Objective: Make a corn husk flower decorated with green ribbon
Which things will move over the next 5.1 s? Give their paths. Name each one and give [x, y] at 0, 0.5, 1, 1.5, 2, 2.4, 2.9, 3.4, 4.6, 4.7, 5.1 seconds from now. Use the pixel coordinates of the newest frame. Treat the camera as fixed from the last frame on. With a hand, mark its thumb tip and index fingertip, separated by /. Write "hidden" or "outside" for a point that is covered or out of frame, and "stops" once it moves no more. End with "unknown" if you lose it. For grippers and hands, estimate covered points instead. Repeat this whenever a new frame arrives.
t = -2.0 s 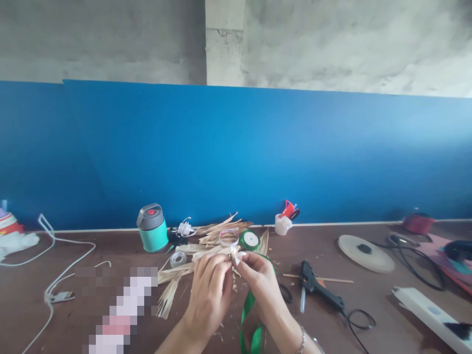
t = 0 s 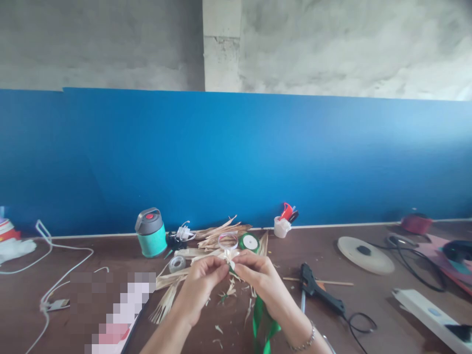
green satin ribbon: [258, 310] [251, 309] [247, 317] [245, 318] [244, 317] [248, 307] [245, 306] [246, 307] [246, 320] [245, 320] [242, 318]
left hand: [232, 263]/[229, 274] [231, 263]/[229, 269] [232, 263]/[229, 271] [230, 265]/[231, 272] [234, 270]/[233, 273] [231, 262]/[237, 266] [233, 265]/[234, 274] [229, 268]/[235, 275] [224, 267]/[224, 277] [224, 266]/[224, 275] [224, 264]/[224, 273]
right hand: [232, 264]/[230, 269] [235, 263]/[234, 272] [234, 266]/[229, 273] [234, 265]/[234, 276] [235, 261]/[236, 270] [239, 256]/[241, 265] [234, 260]/[236, 270] [232, 265]/[235, 275] [233, 266]/[232, 278] [233, 267]/[230, 277] [237, 270]/[229, 271]

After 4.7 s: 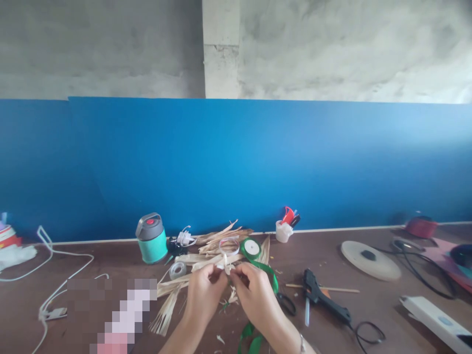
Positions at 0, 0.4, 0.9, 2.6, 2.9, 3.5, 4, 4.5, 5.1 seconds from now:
green satin ribbon: [248, 329] [244, 327] [274, 287] [274, 288] [275, 289] [263, 318] [260, 322] [255, 332] [259, 328]
left hand: [225, 273]/[226, 282] [226, 270]/[225, 280] [227, 274]/[229, 283] [228, 277]/[232, 285] [227, 277]/[229, 287] [236, 270]/[237, 277] [229, 267]/[232, 274] [223, 268]/[228, 277] [230, 264]/[229, 274]
right hand: [235, 274]/[231, 284] [238, 277]/[230, 278] [237, 278]/[231, 277] [240, 286]/[232, 279] [240, 284]/[234, 283] [238, 275]/[235, 275] [236, 272]/[238, 282] stops

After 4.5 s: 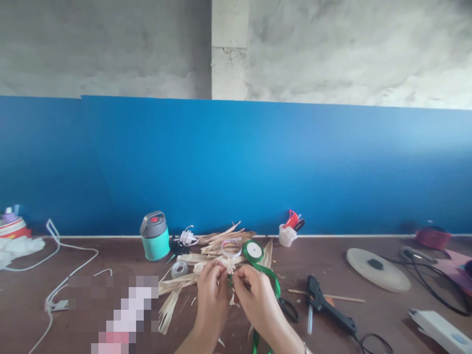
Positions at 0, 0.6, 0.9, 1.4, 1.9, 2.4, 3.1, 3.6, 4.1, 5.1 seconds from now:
green satin ribbon: [256, 336] [261, 333] [260, 330] [252, 314] [248, 312] [240, 304] [238, 284] [243, 289] [235, 280] [236, 276]
left hand: [225, 269]/[230, 279] [232, 265]/[231, 276] [233, 267]/[231, 279] [237, 270]/[229, 282] [233, 268]/[227, 278] [231, 267]/[228, 273] [226, 261]/[224, 270] [231, 266]/[227, 274] stops
right hand: [235, 275]/[235, 288] [236, 275]/[235, 284] [238, 275]/[237, 283] [242, 275]/[242, 280] [251, 281]/[255, 277] [239, 278]/[238, 276] [240, 282]/[248, 286] [249, 264]/[247, 261] [240, 274]/[239, 283] [239, 278]/[234, 271]

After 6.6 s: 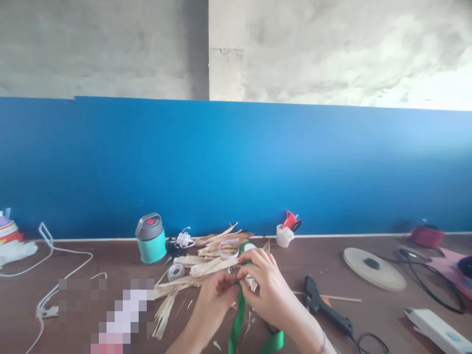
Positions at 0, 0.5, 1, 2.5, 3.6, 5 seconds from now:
small corn husk flower: [235, 273] [234, 273] [231, 261] [239, 258] stops
green satin ribbon: [240, 311] [240, 311] [246, 299] [246, 309] [247, 312] [246, 307]
left hand: [240, 285]/[241, 286] [232, 284]/[237, 287] [226, 271]/[227, 278] [222, 264]/[221, 276] [220, 260]/[220, 281] [221, 264]/[219, 283]
right hand: [249, 279]/[240, 283] [250, 282]/[242, 286] [242, 271]/[241, 252] [237, 261]/[238, 269] [235, 263]/[236, 270] [238, 261]/[240, 271]

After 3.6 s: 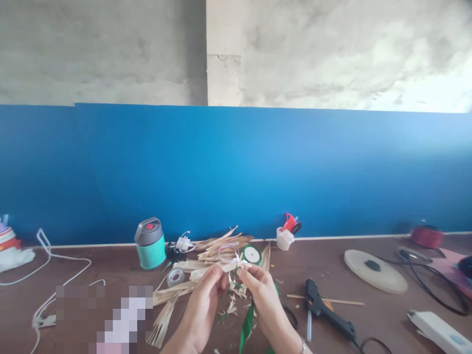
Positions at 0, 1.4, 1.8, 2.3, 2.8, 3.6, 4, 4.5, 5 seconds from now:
green satin ribbon: [249, 318] [247, 312] [245, 308] [245, 306] [246, 306] [245, 306] stops
left hand: [220, 264]/[220, 286] [221, 268]/[219, 287] [218, 266]/[218, 287] [228, 283]/[222, 293] [223, 273]/[223, 284] [216, 267]/[213, 301] [222, 271]/[225, 281] [232, 273]/[232, 272] [232, 283]/[231, 282]

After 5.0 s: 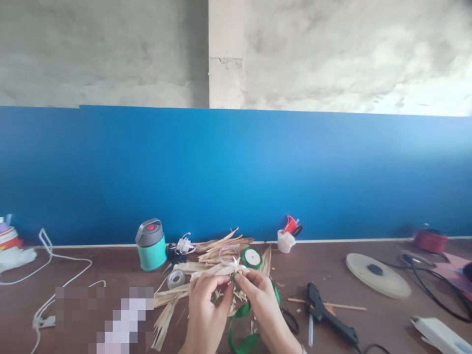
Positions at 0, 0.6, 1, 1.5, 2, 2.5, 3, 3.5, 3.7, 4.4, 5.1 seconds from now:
small corn husk flower: [236, 267] [234, 268] [233, 268] [235, 269] [230, 269] [229, 269] [232, 272] [234, 276] stops
green satin ribbon: [243, 310] [241, 311] [240, 310] [240, 311] [237, 311] [238, 312] [239, 316] stops
black hot glue gun: [319, 308] [319, 308] [319, 308] [319, 308] [319, 308] [319, 308] [319, 294] [262, 311] stops
left hand: [233, 285]/[232, 284] [228, 285]/[231, 291] [226, 284]/[228, 291] [230, 279]/[234, 282] [224, 278]/[226, 285] [224, 278]/[225, 286] [227, 280]/[229, 290] [229, 284]/[232, 294] stops
right hand: [234, 271]/[233, 279] [232, 274]/[231, 282] [230, 277]/[232, 284] [233, 278]/[233, 285] [229, 276]/[231, 284] [279, 292]/[278, 299] [319, 301]/[314, 291] [252, 305]/[258, 315] [251, 302]/[259, 314] [254, 307]/[263, 319] [257, 313]/[264, 320]

